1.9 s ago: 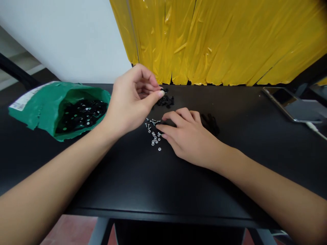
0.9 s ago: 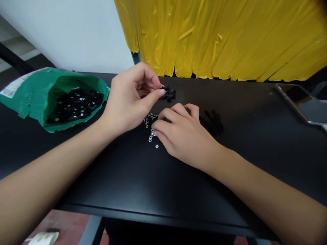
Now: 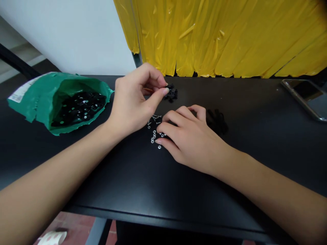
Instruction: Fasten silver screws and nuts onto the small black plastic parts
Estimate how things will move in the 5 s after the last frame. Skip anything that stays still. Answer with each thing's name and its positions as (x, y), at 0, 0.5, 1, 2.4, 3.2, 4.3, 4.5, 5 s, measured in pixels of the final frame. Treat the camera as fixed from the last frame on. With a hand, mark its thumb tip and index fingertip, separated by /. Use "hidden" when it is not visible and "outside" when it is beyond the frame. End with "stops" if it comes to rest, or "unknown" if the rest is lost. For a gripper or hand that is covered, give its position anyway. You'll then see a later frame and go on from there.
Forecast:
black plastic lever part: (168, 87) (178, 93) (173, 88) (175, 92) (177, 93) (179, 96) (179, 94) (181, 93)
left hand: (169, 91)/(165, 87) (172, 97)/(175, 97) (169, 93)/(172, 90) (177, 98)/(174, 96) (186, 103)/(178, 94) (184, 104)/(178, 93) (182, 102)/(178, 93) (185, 101)/(177, 94)
right hand: (159, 136)/(162, 136) (165, 129)/(165, 129) (168, 128)/(169, 135) (182, 95)/(176, 96) (180, 98)/(178, 99) (174, 100)/(179, 96) (177, 97)/(178, 95) (180, 97)/(176, 95)

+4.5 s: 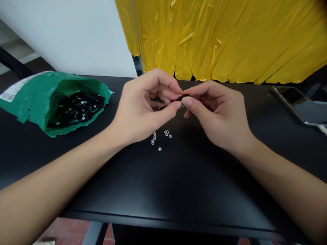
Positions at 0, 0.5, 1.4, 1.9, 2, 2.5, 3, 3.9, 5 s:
black plastic lever part: (181, 99) (183, 98) (177, 97) (173, 92) (165, 84) (167, 84) (166, 81) (176, 103) (189, 110)
small silver screw: (168, 132) (168, 132) (168, 132) (168, 132) (168, 132) (165, 130) (175, 118) hidden hidden
left hand: (184, 106)/(180, 97) (186, 105)/(179, 98) (183, 103)/(179, 97) (172, 95)/(180, 89) (164, 87)/(171, 83) (169, 89)/(171, 82) (166, 88)/(171, 81) (179, 110)/(183, 112) (184, 114)/(190, 102)
right hand: (180, 101)/(180, 99) (182, 101)/(179, 99) (180, 103)/(178, 98) (179, 100)/(186, 97) (172, 116)/(170, 115) (168, 128)/(165, 132) (177, 115)/(172, 120) (183, 97)/(188, 102) (183, 101)/(185, 103)

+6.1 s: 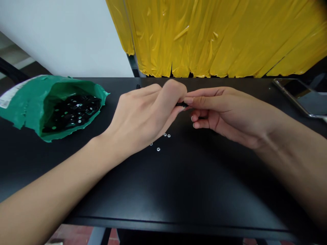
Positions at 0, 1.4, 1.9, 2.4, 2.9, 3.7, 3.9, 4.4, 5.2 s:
black plastic lever part: (182, 105) (174, 98) (177, 99) (177, 104) (176, 107) (171, 97) (173, 94) (184, 90) (180, 100)
left hand: (180, 109)/(181, 101) (181, 103)/(182, 97) (181, 102)/(181, 99) (183, 106)/(181, 104) (183, 108)/(181, 107) (180, 100)/(175, 96) (184, 101)/(180, 93) (182, 87)/(187, 93) (185, 92)/(181, 98)
right hand: (183, 102)/(182, 102) (181, 96)/(182, 97) (185, 92)/(184, 98) (182, 94)/(181, 97) (181, 95)/(181, 102) (178, 99)/(177, 92) (178, 91)/(179, 89) (187, 82)/(190, 80) (186, 89)/(186, 88)

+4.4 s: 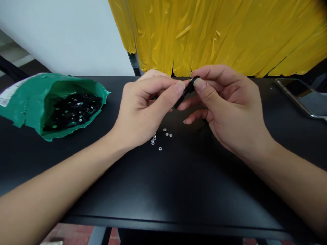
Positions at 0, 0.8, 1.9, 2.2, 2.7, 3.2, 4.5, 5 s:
black plastic lever part: (188, 89) (184, 99) (189, 97) (189, 98) (189, 99) (190, 98) (180, 93) (185, 91)
left hand: (186, 85)/(190, 92) (189, 91)/(185, 97) (189, 91)/(185, 100) (193, 101)/(186, 97) (194, 96)/(187, 97) (196, 97)/(190, 95) (178, 88)/(177, 94) (182, 73)/(181, 97)
right hand: (191, 80)/(194, 79) (191, 87)/(190, 86) (194, 89)/(190, 86) (194, 91)/(190, 87) (195, 91)/(192, 86) (194, 92)/(192, 87) (178, 98)/(173, 73) (191, 86)/(187, 81)

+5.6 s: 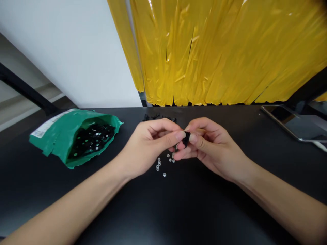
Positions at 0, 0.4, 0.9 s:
left hand: (191, 137)/(184, 141) (191, 132)/(184, 141) (187, 129)/(185, 135)

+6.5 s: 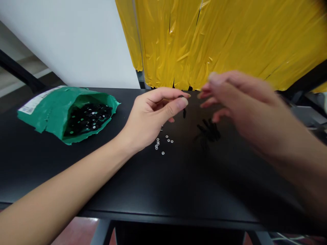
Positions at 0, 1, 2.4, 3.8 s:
black plastic lever part: (184, 108) (189, 112) (194, 126) (191, 121)
left hand: (190, 103)/(187, 99) (192, 113)/(191, 110) (201, 118)/(191, 123) (196, 112)/(192, 119)
right hand: (199, 84)/(197, 105) (190, 113)/(187, 118) (196, 125)/(198, 117) (194, 119)/(199, 111)

